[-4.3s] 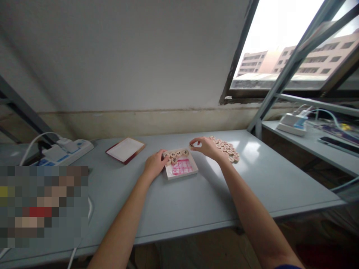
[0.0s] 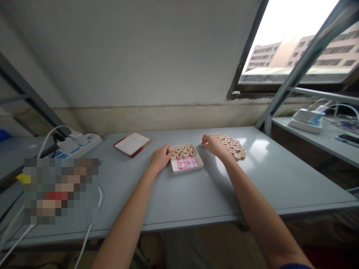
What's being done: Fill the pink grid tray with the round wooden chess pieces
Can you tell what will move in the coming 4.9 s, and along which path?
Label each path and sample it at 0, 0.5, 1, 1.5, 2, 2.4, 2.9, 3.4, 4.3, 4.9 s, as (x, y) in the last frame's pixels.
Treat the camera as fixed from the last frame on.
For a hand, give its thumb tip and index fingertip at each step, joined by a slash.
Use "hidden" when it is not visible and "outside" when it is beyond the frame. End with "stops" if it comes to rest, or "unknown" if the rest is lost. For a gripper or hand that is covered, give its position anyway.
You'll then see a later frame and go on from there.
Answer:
round wooden chess piece: (203, 143) (173, 160) stops
round wooden chess piece: hidden hidden hidden (209, 146) (181, 159) stops
round wooden chess piece: hidden hidden hidden hidden hidden hidden hidden (211, 141) (187, 158) (187, 159)
right hand: (203, 143)/(203, 142) (177, 163)/(174, 163) (184, 151)/(183, 152) (208, 146)/(210, 145) (186, 161)/(181, 157) (189, 158)/(188, 158) (190, 155)/(189, 155) (210, 144)/(209, 139) (192, 161)/(188, 157) (206, 143)/(207, 142)

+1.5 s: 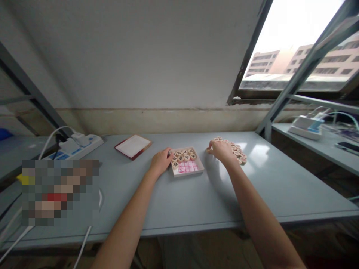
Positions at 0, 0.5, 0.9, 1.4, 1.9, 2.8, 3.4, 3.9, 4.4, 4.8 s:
round wooden chess piece: (209, 150) (181, 162) stops
round wooden chess piece: hidden hidden hidden hidden (211, 145) (188, 162) stops
round wooden chess piece: hidden hidden hidden hidden hidden hidden hidden (219, 146) (219, 150) (198, 152)
right hand: (208, 150)/(210, 149) (187, 165)/(182, 161) (190, 162)/(188, 161) (191, 158)/(190, 159) (211, 148)/(210, 143) (192, 164)/(188, 160) (207, 147)/(208, 146) (220, 149)/(219, 146) (220, 149)/(220, 148) (198, 154)/(198, 152)

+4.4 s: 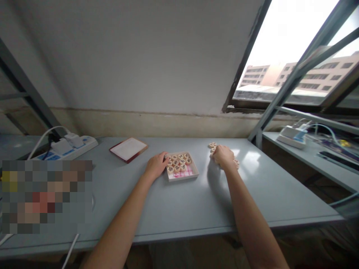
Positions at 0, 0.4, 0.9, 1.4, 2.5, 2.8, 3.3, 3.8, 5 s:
round wooden chess piece: (213, 155) (193, 156) (189, 165) (188, 165) (184, 165) stops
round wooden chess piece: hidden hidden hidden hidden hidden hidden (205, 158) (168, 168) (167, 172)
left hand: (168, 157)/(168, 155) (168, 158)/(168, 154) (168, 157)/(168, 154) (168, 157)/(167, 154) (168, 158)/(167, 154) (167, 158)/(167, 154) (161, 154)/(163, 150) stops
right hand: (214, 154)/(214, 153) (192, 158)/(193, 157) (189, 167)/(188, 163) (187, 163)/(185, 161) (187, 152)/(187, 154) (211, 157)/(210, 153) (203, 159)/(203, 157) (171, 168)/(168, 161) (167, 175)/(167, 171)

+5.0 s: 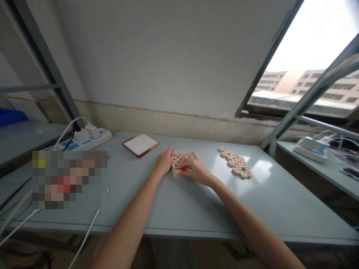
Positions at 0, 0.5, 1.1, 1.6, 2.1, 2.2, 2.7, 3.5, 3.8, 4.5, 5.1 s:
round wooden chess piece: hidden hidden hidden hidden hidden (230, 163) (212, 159) (192, 161) (184, 170) stops
round wooden chess piece: hidden hidden hidden hidden hidden hidden hidden hidden hidden (221, 157) (206, 157)
right hand: (178, 174)/(178, 170) (181, 167)/(181, 169) (178, 172)/(180, 171) (180, 169)/(181, 170) (232, 163)/(235, 162) (229, 160)/(230, 158) (216, 159)/(214, 158) (192, 164)/(190, 159) (190, 167)/(191, 167) (220, 152)/(224, 145) (206, 156)/(207, 155)

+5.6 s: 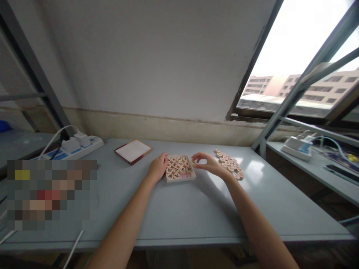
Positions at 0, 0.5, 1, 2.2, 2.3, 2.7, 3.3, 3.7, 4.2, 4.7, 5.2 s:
round wooden chess piece: (194, 162) (185, 173) (183, 174) (183, 174) (183, 174) (183, 174) (183, 174) (183, 174) (183, 174) (183, 174) hidden
round wooden chess piece: hidden hidden hidden (209, 156) (208, 157) (193, 166) (193, 172) (193, 173) stops
round wooden chess piece: hidden hidden hidden hidden hidden hidden (232, 170) (232, 170) (224, 172) (226, 182) (183, 156)
right hand: (194, 165)/(192, 160) (189, 170)/(189, 171) (187, 167)/(187, 170) (209, 156)/(209, 156) (209, 156)/(209, 157) (194, 169)/(190, 163) (193, 175)/(189, 171) (192, 167)/(192, 167) (220, 176)/(217, 170) (228, 184)/(226, 175) (180, 161)/(180, 157)

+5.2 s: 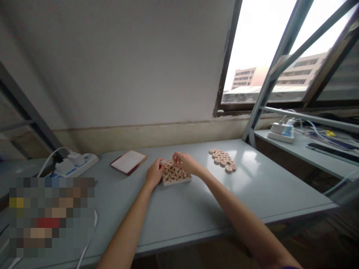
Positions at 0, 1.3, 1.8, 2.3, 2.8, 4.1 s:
round wooden chess piece: (176, 159) (168, 164) (168, 164) (168, 164) (168, 164) hidden
round wooden chess piece: (212, 152) (202, 155) (178, 161) (174, 162) (174, 163) hidden
round wooden chess piece: hidden hidden (213, 158) (213, 158) (210, 156) (177, 162)
right hand: (174, 164)/(174, 160) (204, 153)/(205, 155) (175, 164)/(176, 159) (175, 164)/(173, 159) (213, 155)/(210, 155) (177, 165)/(175, 159)

